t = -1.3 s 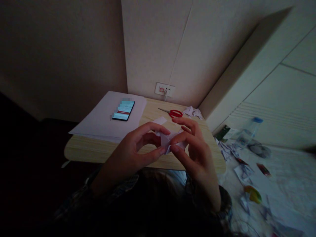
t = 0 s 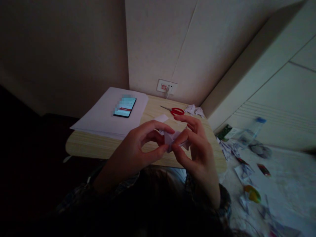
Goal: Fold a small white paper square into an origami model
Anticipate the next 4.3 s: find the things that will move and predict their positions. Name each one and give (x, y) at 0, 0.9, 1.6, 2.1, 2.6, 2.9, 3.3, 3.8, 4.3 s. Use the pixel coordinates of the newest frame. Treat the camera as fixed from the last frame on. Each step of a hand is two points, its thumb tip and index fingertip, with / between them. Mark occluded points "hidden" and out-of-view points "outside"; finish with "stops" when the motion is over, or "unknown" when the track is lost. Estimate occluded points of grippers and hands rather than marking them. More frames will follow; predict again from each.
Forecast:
left hand: (172, 146)/(174, 135) (171, 147)/(174, 135) (168, 146)/(176, 137) (169, 141)/(173, 134) (167, 138)/(172, 130) (168, 139)/(173, 130) (168, 138)/(172, 130) (170, 139)/(174, 131) (162, 136)/(168, 118)
right hand: (171, 144)/(174, 152) (173, 144)/(174, 151) (170, 144)/(173, 150) (172, 142)/(173, 145) (171, 139)/(172, 140) (174, 137)/(174, 140) (172, 137)/(172, 139) (173, 135)/(175, 138) (175, 136)/(175, 131)

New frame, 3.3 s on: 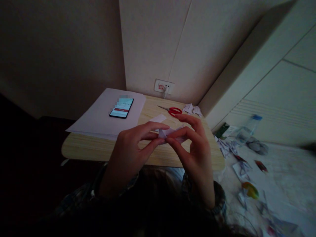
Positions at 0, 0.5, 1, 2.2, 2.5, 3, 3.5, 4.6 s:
white folded origami paper: (167, 135) (167, 135) (165, 135) (161, 148) (161, 146) (160, 150) (160, 147) (163, 152)
left hand: (165, 138)/(169, 130) (167, 138)/(171, 130) (159, 136)/(165, 118) (161, 138)/(167, 136) (161, 136)/(165, 134) (160, 136)/(165, 136) (158, 135)/(166, 134) (162, 137)/(167, 136)
right hand: (169, 137)/(169, 139) (170, 135)/(172, 138) (172, 136)/(172, 130) (172, 138)/(173, 141) (173, 138)/(172, 139) (172, 141)/(172, 143) (171, 139)/(172, 141) (175, 142)/(174, 146)

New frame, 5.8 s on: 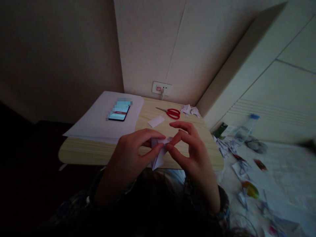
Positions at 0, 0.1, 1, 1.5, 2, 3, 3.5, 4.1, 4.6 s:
right hand: (166, 144)/(169, 150) (166, 144)/(167, 148) (169, 143)/(167, 150) (171, 139)/(172, 140) (172, 148)/(170, 144) (171, 143)/(170, 142) (171, 146)/(169, 150) (170, 145)/(170, 151) (171, 141)/(173, 142)

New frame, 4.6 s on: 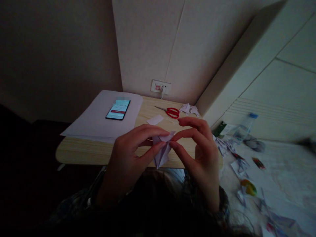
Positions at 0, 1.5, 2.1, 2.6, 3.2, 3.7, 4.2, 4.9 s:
white folded origami paper: (161, 148) (159, 157) (158, 159) (157, 159) (156, 162) (156, 163) (157, 164) (156, 157)
left hand: (164, 141)/(169, 136) (166, 142)/(167, 137) (167, 143)/(168, 139) (165, 142)/(166, 138) (166, 145)/(167, 142) (165, 146)/(167, 143) (164, 147)/(168, 144) (162, 141)/(164, 137)
right hand: (171, 140)/(172, 140) (173, 148)/(171, 146) (175, 153)/(169, 148) (174, 154)/(168, 150) (173, 153)/(166, 150) (174, 154)/(168, 154) (175, 155)/(169, 156) (168, 149)/(169, 144)

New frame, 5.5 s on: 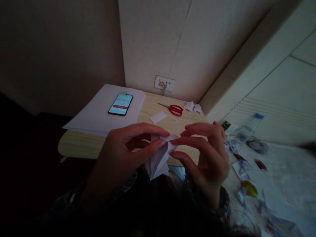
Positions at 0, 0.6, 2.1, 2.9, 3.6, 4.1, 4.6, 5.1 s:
white folded origami paper: (159, 155) (159, 157) (162, 150) (164, 146) (169, 155) (167, 162) stops
left hand: (165, 138)/(169, 135) (166, 139)/(169, 137) (161, 136)/(169, 135) (162, 137)/(171, 134) (165, 139)/(175, 137) (167, 141)/(175, 139) (169, 142)/(179, 141) (171, 142)/(178, 142)
right hand: (173, 149)/(174, 143) (175, 149)/(172, 146) (175, 137)/(172, 145) (174, 134)/(177, 142) (181, 144)/(181, 138) (187, 153)/(177, 150) (187, 152)/(176, 153) (185, 152)/(176, 153)

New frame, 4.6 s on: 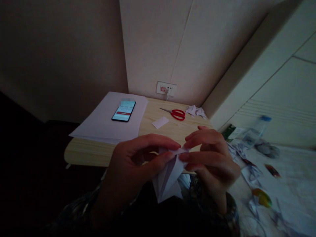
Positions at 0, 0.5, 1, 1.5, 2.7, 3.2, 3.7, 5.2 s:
white folded origami paper: (169, 173) (168, 174) (169, 173) (170, 174) (170, 173) (168, 166) (169, 142) (173, 141)
left hand: (171, 151)/(181, 151) (173, 151)/(180, 151) (173, 151)/(179, 150) (172, 153)/(181, 151) (171, 154)/(179, 150) (171, 152)/(175, 148) (168, 141)/(166, 138) (171, 148)/(173, 142)
right hand: (190, 162)/(179, 162) (188, 162)/(179, 163) (191, 162)/(179, 162) (190, 164)/(180, 161) (188, 165)/(178, 161) (185, 160)/(187, 154) (174, 145)/(175, 148) (180, 140)/(179, 149)

